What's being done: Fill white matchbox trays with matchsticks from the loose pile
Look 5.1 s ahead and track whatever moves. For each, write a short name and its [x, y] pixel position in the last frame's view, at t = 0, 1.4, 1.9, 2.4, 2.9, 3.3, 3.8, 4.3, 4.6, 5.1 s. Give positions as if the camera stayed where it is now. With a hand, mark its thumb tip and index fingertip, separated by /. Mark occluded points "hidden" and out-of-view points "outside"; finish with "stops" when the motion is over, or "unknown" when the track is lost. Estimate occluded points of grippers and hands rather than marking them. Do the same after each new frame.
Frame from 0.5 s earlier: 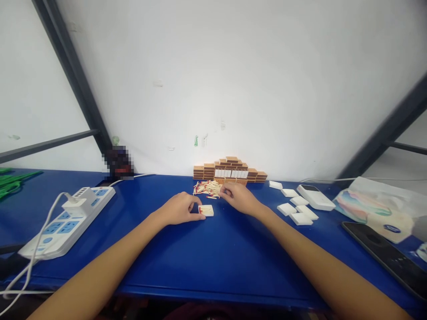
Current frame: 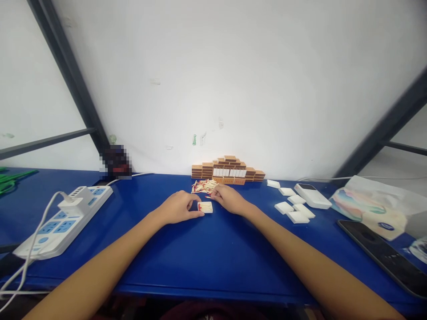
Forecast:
small bunch of red-tipped matchsticks: hidden hidden hidden hidden hidden hidden hidden [212, 194] [207, 203] [205, 204]
right hand: [211, 196]/[214, 198] [213, 191]/[214, 195] [223, 189]/[217, 188] [222, 189]/[220, 191] [212, 199]/[212, 201] [210, 188]/[214, 187] [213, 187]/[215, 189] [214, 194]/[218, 198] [210, 204]/[213, 206] [210, 203]/[212, 205]

